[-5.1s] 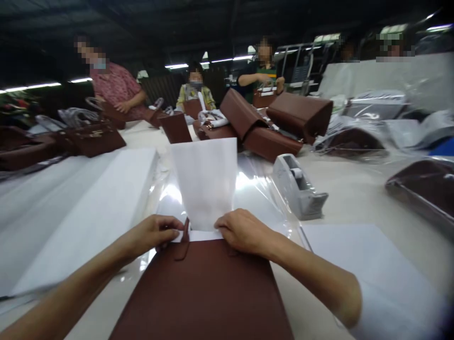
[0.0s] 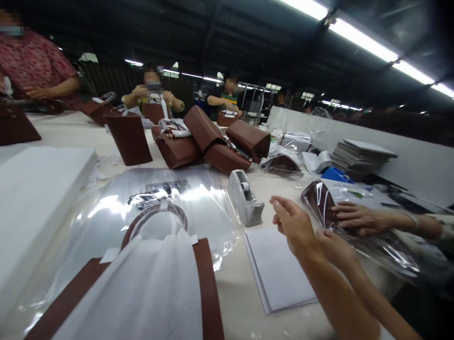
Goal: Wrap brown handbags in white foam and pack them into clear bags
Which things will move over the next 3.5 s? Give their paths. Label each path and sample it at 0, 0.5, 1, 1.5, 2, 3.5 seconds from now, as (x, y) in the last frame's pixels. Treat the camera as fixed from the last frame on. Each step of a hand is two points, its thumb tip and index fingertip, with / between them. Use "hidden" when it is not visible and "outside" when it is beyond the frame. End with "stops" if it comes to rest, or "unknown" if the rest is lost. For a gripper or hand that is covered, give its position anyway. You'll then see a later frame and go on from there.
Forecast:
white foam sheet: hidden hidden (135, 329) (132, 333) outside outside
piece of clear tape: hidden (261, 205) (247, 292) outside outside hidden
right hand: (271, 212)/(269, 207) (262, 199)/(262, 204) (244, 281)/(248, 293) outside outside unknown

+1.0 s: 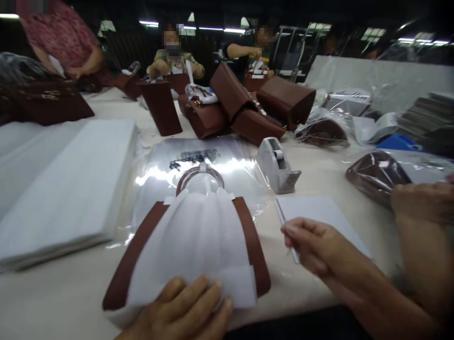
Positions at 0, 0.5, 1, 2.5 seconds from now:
brown handbag: (188, 255) (178, 264) (179, 274) (174, 281)
white foam sheet: (195, 247) (193, 250) (194, 258) (171, 267)
piece of clear tape: (285, 236) (233, 303) (238, 320) hidden
left hand: (205, 334)/(226, 320) (215, 329)/(224, 322) (212, 336)/(233, 325) (121, 292)/(121, 291)
right hand: (283, 227)/(285, 238) (233, 304)/(237, 324) (245, 321)/(265, 311) outside

